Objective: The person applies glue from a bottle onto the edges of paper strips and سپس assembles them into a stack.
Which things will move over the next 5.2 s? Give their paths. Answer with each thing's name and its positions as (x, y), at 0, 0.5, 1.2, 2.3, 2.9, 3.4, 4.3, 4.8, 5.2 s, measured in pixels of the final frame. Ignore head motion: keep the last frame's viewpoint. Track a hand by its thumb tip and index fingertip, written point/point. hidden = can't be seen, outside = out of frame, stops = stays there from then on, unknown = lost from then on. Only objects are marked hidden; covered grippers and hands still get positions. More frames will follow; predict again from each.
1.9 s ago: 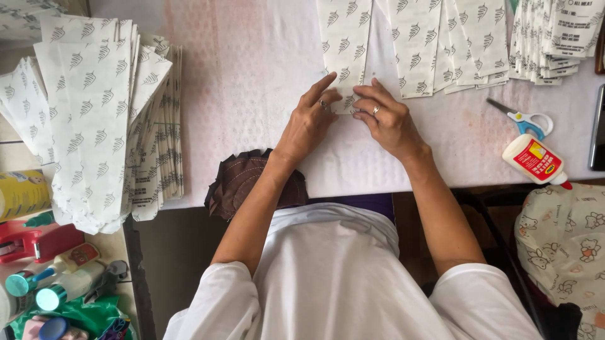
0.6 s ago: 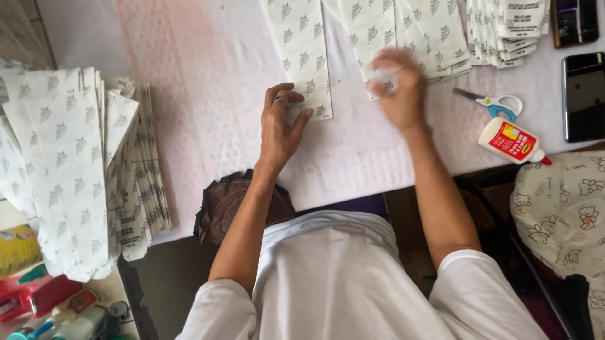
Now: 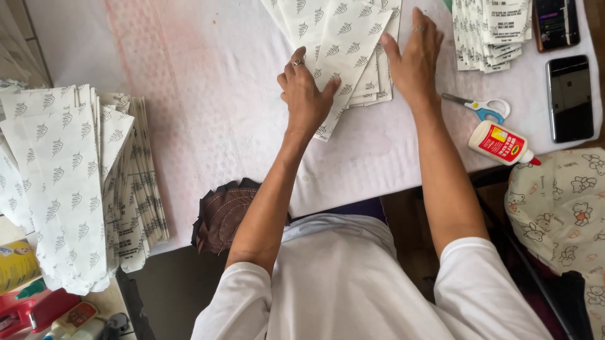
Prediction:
bundle of folded printed paper strips: (348, 47) (323, 50) (329, 40) (329, 40) (328, 49) (302, 84) (319, 106) (328, 114) (332, 99)
left hand: (338, 81)/(309, 69) (325, 62)/(287, 44) (238, 240)/(232, 216) (240, 176)/(239, 155) (324, 49)/(296, 40) (296, 83)/(279, 69) (259, 123)/(230, 84) (286, 121)/(263, 78) (289, 117)/(267, 73)
right hand: (386, 33)/(416, 8) (335, 44)/(379, 8) (246, 247)/(227, 222) (355, 57)/(369, 35) (341, 52)/(358, 22) (354, 73)/(355, 78) (378, 106)/(390, 89) (416, 104)/(428, 100) (430, 100)/(438, 97)

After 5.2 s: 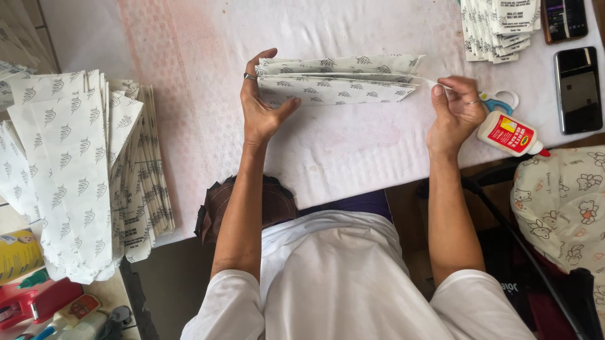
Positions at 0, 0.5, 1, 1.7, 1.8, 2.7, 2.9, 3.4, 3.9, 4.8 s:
bundle of folded printed paper strips: (338, 81) (339, 81) (343, 83) (346, 79) (345, 79) (351, 93) (353, 92) (352, 92) (351, 90) (382, 149)
left hand: (296, 99)/(275, 55) (296, 101)/(283, 66) (298, 100)/(280, 62) (299, 98)/(282, 59) (299, 98)/(281, 60) (306, 100)/(290, 63) (310, 102)/(296, 67) (305, 101)/(294, 68) (304, 100)/(293, 67) (365, 150)/(352, 80)
right hand: (435, 84)/(444, 82) (428, 89)/(438, 68) (421, 67)/(425, 64) (415, 71)/(422, 66) (422, 75)/(430, 70) (402, 99)/(409, 80) (400, 110)/(434, 61) (426, 95)/(430, 93) (422, 91)/(429, 85) (436, 138)/(476, 106)

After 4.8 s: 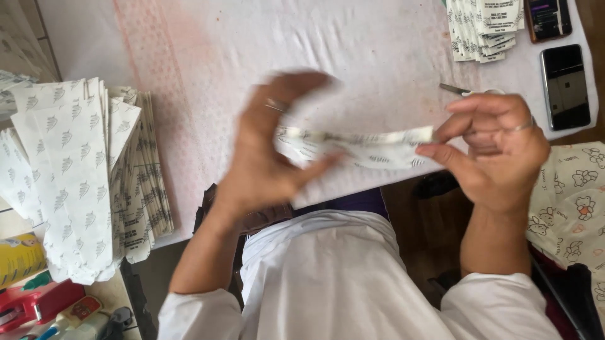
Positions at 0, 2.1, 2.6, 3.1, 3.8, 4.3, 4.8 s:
bundle of folded printed paper strips: (357, 149) hidden hidden (458, 15) (494, 23) stops
fanned batch of printed paper strips: hidden (68, 188) (76, 171) (65, 173) (238, 91) stops
printed paper strip: hidden hidden hidden hidden (284, 64) (323, 70) (330, 72)
left hand: (347, 152)/(332, 85) (139, 116)/(138, 126) (117, 195)/(52, 176) (102, 195)/(68, 168) (288, 98)/(265, 78) (324, 114)/(331, 107) (342, 129)/(339, 127)

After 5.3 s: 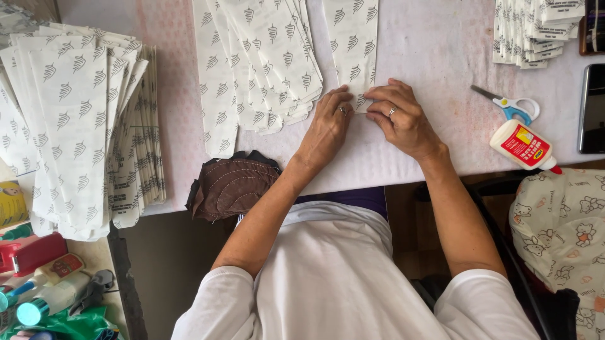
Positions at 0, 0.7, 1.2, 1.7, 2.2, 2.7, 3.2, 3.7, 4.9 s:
printed paper strip: (354, 49) (353, 51) (402, 31) (445, 29) (445, 29) (445, 29) (445, 29) (461, 29) (457, 34)
printed paper strip: hidden hidden (309, 24) (391, 36) (391, 42) (392, 40) (389, 41) (418, 29) (416, 36)
left hand: (352, 109)/(348, 111) (347, 107)/(351, 104) (321, 101)/(344, 66) (389, 97)/(389, 85) (387, 105)/(383, 104) (386, 96)/(383, 98) (377, 97)/(387, 78) (403, 83)/(416, 62) (353, 101)/(353, 89)
right hand: (364, 113)/(370, 111) (374, 106)/(372, 104) (399, 90)/(397, 71) (411, 91)/(416, 74) (401, 101)/(402, 95) (399, 95)/(405, 95) (416, 89)/(414, 77) (448, 81)/(450, 67) (367, 100)/(368, 91)

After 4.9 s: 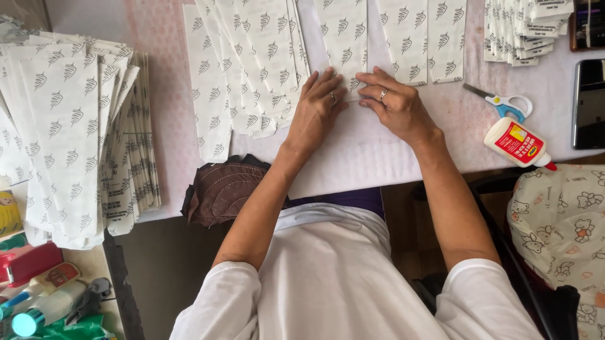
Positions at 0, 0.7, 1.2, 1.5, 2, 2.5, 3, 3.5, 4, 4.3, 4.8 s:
printed paper strip: (344, 42) (345, 44) (344, 44) (346, 43) (370, 39) stops
printed paper strip: hidden hidden hidden (275, 43) (325, 40) (334, 42) (334, 47) stops
left hand: (346, 102)/(346, 90) (344, 93)/(342, 96) (337, 91)/(340, 85) (284, 97)/(288, 59) (335, 94)/(345, 69) (340, 91)/(345, 66) (296, 95)/(302, 77) (333, 105)/(333, 99) (335, 98)/(333, 97) (334, 95)/(332, 96) (296, 61)/(243, 15)
right hand: (360, 101)/(360, 92) (360, 90)/(364, 92) (363, 92)/(360, 84) (346, 99)/(340, 80) (366, 92)/(359, 73) (366, 91)/(363, 71) (345, 101)/(342, 85) (346, 103)/(347, 99) (345, 94)/(352, 99) (339, 94)/(347, 93) (358, 89)/(344, 84)

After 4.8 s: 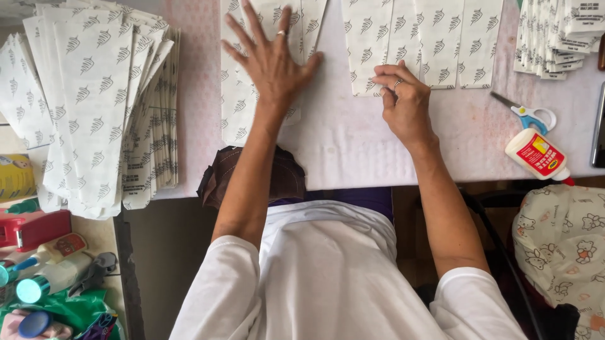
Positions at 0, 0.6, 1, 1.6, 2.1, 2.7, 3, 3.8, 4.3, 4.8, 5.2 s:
fanned batch of printed paper strips: (267, 52) (235, 45) (196, 43) (203, 50) stops
printed paper strip: hidden hidden (194, 33) (204, 39) (323, 37) (326, 42) stops
printed paper strip: hidden hidden hidden hidden (204, 47) (204, 47) (204, 47) (204, 47) (205, 49) (285, 41) (289, 47)
left hand: (326, 54)/outside (290, 70)/(221, 40) (216, 64)/(209, 79) (244, 77)/(234, 56) (317, 81)/(340, 44) (328, 102)/(326, 98) (330, 102)/(327, 97) (328, 92)/(324, 96) (257, 78)/(243, 55) (289, 97)/(313, 53) (296, 98)/(296, 87)
right hand: (387, 86)/(375, 79) (387, 85)/(375, 77) (388, 86)/(374, 78) (388, 87)/(374, 80) (391, 91)/(373, 79) (342, 101)/(343, 94) (340, 101)/(344, 94) (339, 93)/(344, 91) (345, 89)/(336, 84) (349, 90)/(333, 82) (327, 92)/(322, 79)

